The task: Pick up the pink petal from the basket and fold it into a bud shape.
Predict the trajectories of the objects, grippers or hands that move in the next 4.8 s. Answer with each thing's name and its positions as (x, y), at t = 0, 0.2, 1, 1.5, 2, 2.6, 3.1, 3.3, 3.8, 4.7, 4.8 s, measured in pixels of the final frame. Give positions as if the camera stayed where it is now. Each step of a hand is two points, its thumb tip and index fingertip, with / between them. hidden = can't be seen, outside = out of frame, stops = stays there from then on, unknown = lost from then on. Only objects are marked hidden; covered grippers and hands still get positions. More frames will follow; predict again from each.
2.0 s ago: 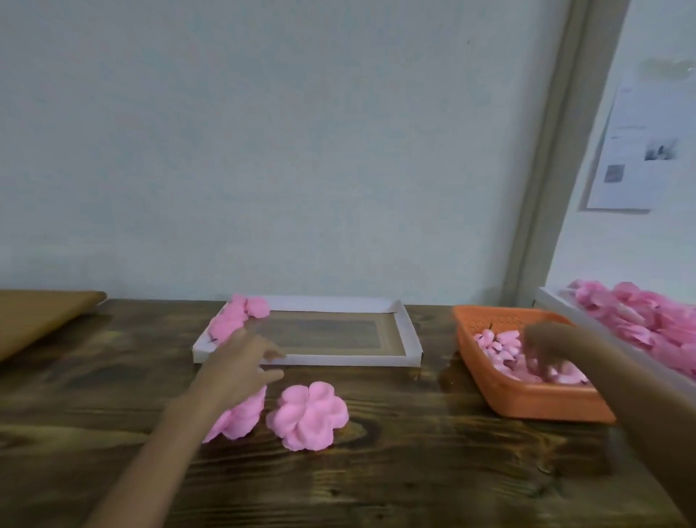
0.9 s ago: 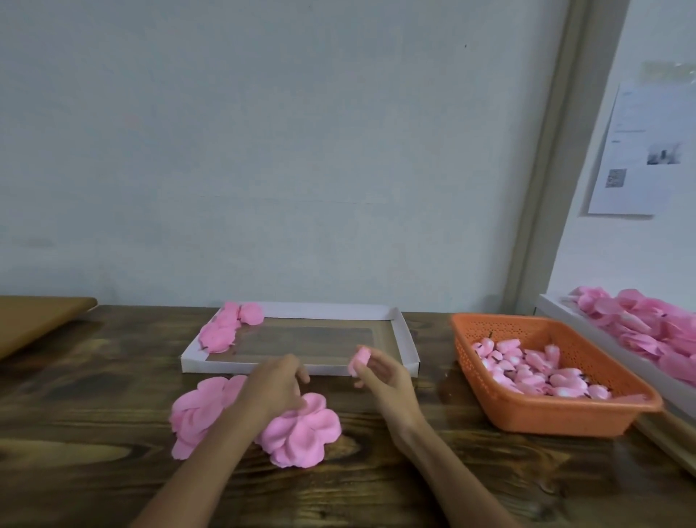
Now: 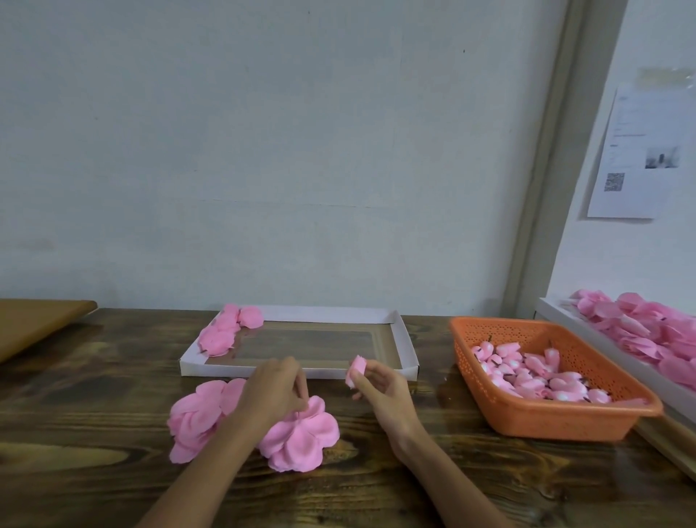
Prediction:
small pink flower bud: (356, 370) (360, 362) (366, 358) (367, 354) (364, 356) (363, 361) (367, 359) (364, 355) (372, 353) (366, 358) (366, 357)
pink five-lobed petal piece: (300, 432) (302, 413) (349, 378) (350, 375) (347, 371) (354, 378) (361, 386) (362, 383) (359, 374) (364, 375) (364, 376)
left hand: (309, 396)/(306, 399) (320, 376)/(313, 377) (352, 353)/(339, 356) (347, 370)/(346, 376) (350, 367)/(349, 383) (363, 353)/(367, 375) (362, 367)/(376, 361) (371, 367)/(376, 353) (342, 360)/(342, 357) (359, 356)/(363, 350) (363, 358)/(365, 349)
right hand: (348, 370)/(346, 375) (354, 361)/(353, 375) (362, 360)/(361, 360) (365, 358)/(364, 352) (359, 360)/(360, 352) (355, 365)/(358, 360) (351, 367)/(363, 357) (356, 363)/(361, 353) (366, 361)/(369, 351) (352, 368)/(364, 354) (353, 366)/(366, 354)

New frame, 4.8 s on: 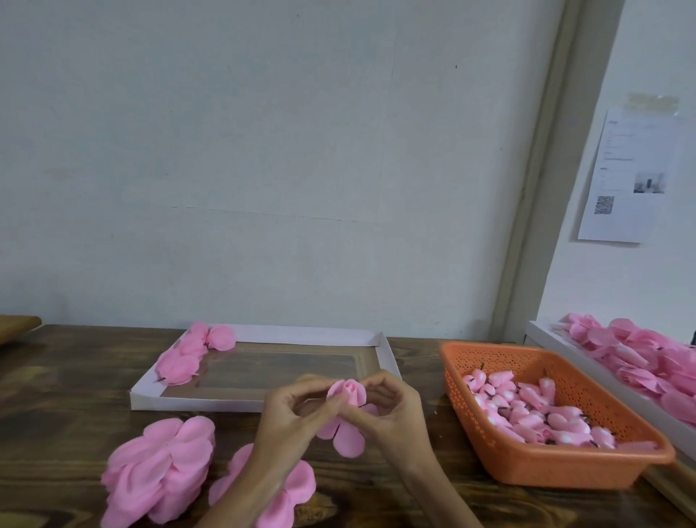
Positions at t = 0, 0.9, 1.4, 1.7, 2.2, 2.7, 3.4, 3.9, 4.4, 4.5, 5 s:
small pink flower bud: (349, 393) (341, 393) (361, 382) (346, 399) (346, 396) (341, 391) (352, 391) (344, 396) (344, 397) (347, 393) (346, 390)
pink five-lobed petal piece: (347, 417) (341, 417) (347, 406) (337, 414) (342, 413) (338, 409) (346, 402) (337, 408) (338, 405) stops
left hand: (345, 396)/(348, 384) (341, 391)/(346, 383) (340, 402)/(338, 397) (339, 394)/(337, 390) (339, 390)/(347, 390) (343, 390)/(347, 384) (333, 392)/(332, 393) (327, 386)/(332, 388) (332, 383)/(341, 387) (332, 378)/(344, 380) (310, 373)/(335, 371)
right hand: (334, 405)/(349, 389) (332, 404)/(340, 389) (350, 395)/(354, 376) (338, 412)/(342, 390) (334, 408)/(346, 389) (335, 405)/(342, 389) (348, 405)/(351, 382) (336, 409)/(339, 385) (330, 408)/(335, 387) (334, 405)/(339, 385) (338, 403)/(339, 385)

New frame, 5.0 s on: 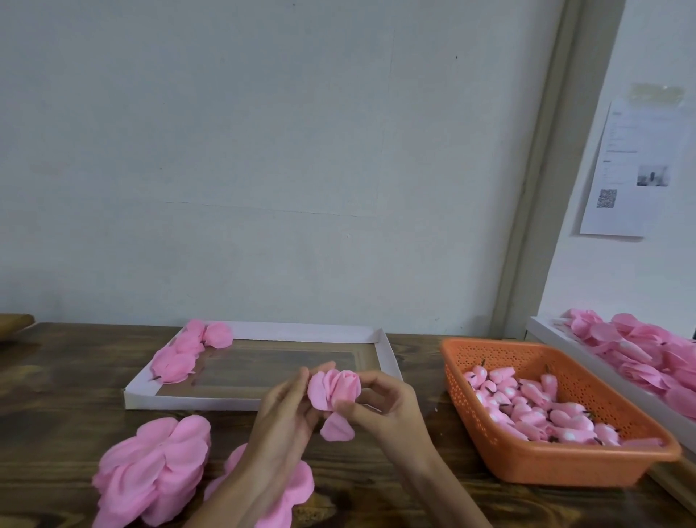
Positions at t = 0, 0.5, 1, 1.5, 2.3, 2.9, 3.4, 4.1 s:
small pink flower bud: (345, 388) (343, 387) (340, 384) (313, 364) (334, 374) (337, 376) stops
pink five-lobed petal piece: (336, 398) (337, 402) (339, 400) (323, 379) (343, 380) stops
left hand: (308, 371)/(333, 369) (336, 391)/(340, 375) (339, 388)/(346, 370) (310, 365)/(324, 366) (330, 377)/(338, 366) (339, 378)/(337, 363) (339, 385)/(345, 371) (338, 385)/(342, 370)
right hand: (336, 402)/(337, 383) (335, 403)/(351, 385) (336, 404)/(351, 398) (328, 406)/(336, 400) (337, 386)/(348, 388) (349, 384)/(359, 387) (350, 393)/(353, 390) (352, 383)/(369, 394)

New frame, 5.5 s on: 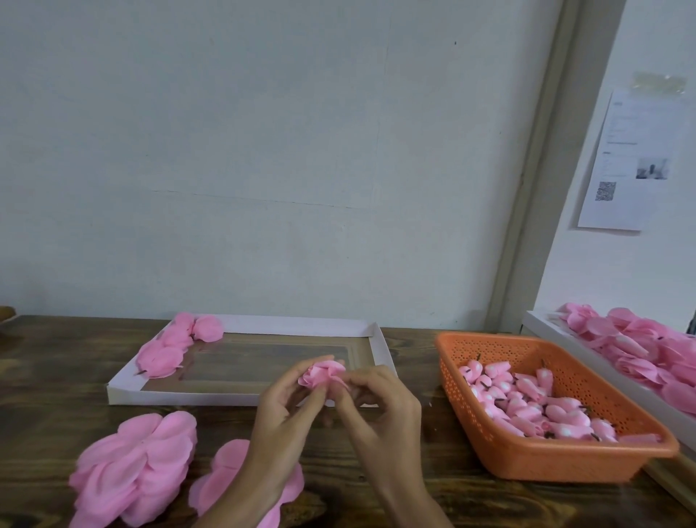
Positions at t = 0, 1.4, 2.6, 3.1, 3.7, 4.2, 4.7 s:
small pink flower bud: (322, 375) (322, 373) (301, 392) (292, 398) (290, 401) (270, 390) (291, 394)
pink five-lobed petal piece: (323, 376) (323, 374) (302, 393) (293, 399) (291, 402) (272, 392) (291, 396)
left hand: (329, 381)/(335, 362) (332, 383)/(330, 357) (346, 395)/(327, 390) (328, 415)/(317, 405) (314, 418)/(316, 388) (322, 379)/(299, 400) (322, 382)/(335, 391)
right hand: (335, 385)/(334, 379) (326, 388)/(328, 366) (309, 399)/(303, 386) (302, 412)/(304, 394) (296, 425)/(290, 392) (311, 403)/(322, 379) (297, 407)/(290, 395)

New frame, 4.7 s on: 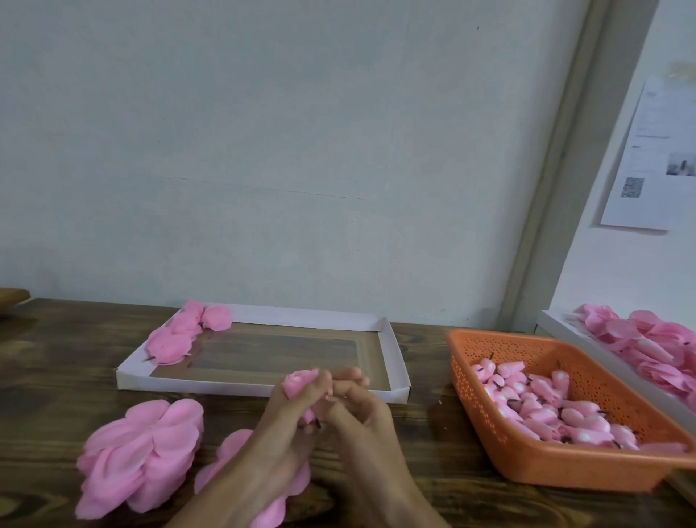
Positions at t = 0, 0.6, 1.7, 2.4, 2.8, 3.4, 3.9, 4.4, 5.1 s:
small pink flower bud: (300, 386) (302, 377) (306, 385) (303, 390) (306, 396) (283, 380) (296, 386) (287, 382) (297, 383)
pink five-lobed petal piece: (300, 389) (303, 378) (307, 386) (304, 390) (307, 396) (284, 382) (300, 387) (289, 385) (299, 385)
left hand: (332, 376)/(344, 385) (341, 370)/(346, 371) (353, 393)/(330, 367) (353, 402)/(322, 367) (346, 404)/(324, 379) (335, 381)/(320, 383) (346, 381)/(343, 380) (332, 358)/(340, 372) (336, 364)/(341, 388)
right hand: (305, 400)/(298, 387) (302, 401)/(298, 366) (319, 393)/(315, 371) (315, 405)/(311, 376) (310, 415)/(303, 388) (309, 409)/(313, 383) (318, 388)/(302, 378) (303, 412)/(299, 374) (297, 401)/(290, 377)

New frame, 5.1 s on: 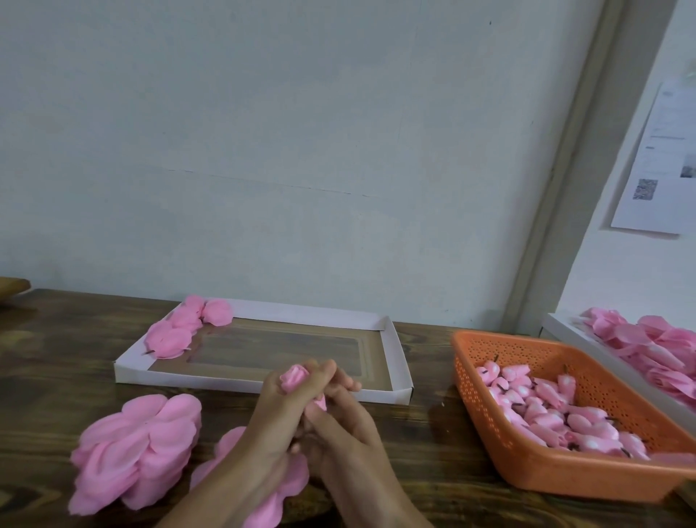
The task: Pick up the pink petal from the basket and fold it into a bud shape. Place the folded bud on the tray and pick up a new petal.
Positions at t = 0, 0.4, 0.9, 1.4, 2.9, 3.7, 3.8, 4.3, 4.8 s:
small pink flower bud: (297, 381) (295, 383) (291, 385) (292, 390) (254, 363) (249, 362) (249, 361) (281, 378) (272, 375)
pink five-lobed petal piece: (299, 383) (296, 384) (291, 386) (292, 391) (254, 364) (249, 363) (249, 362) (281, 379) (273, 376)
pink five-lobed petal piece: (253, 468) (253, 468) (253, 468) (253, 468) (253, 468) (286, 435) (331, 410) (342, 389) (335, 404)
left hand: (338, 363)/(343, 387) (342, 366)/(326, 402) (342, 367)/(330, 402) (338, 402)/(351, 379) (285, 335)/(279, 381) (281, 340)/(272, 382) (279, 336)/(285, 373) (321, 370)/(318, 388) (318, 385)/(288, 399)
right hand: (297, 400)/(290, 375) (300, 411)/(295, 394) (347, 392)/(332, 389) (305, 417)/(294, 380) (288, 447)/(288, 433) (316, 415)/(316, 423) (347, 403)/(348, 409) (351, 385)/(346, 387) (336, 383)/(348, 365)

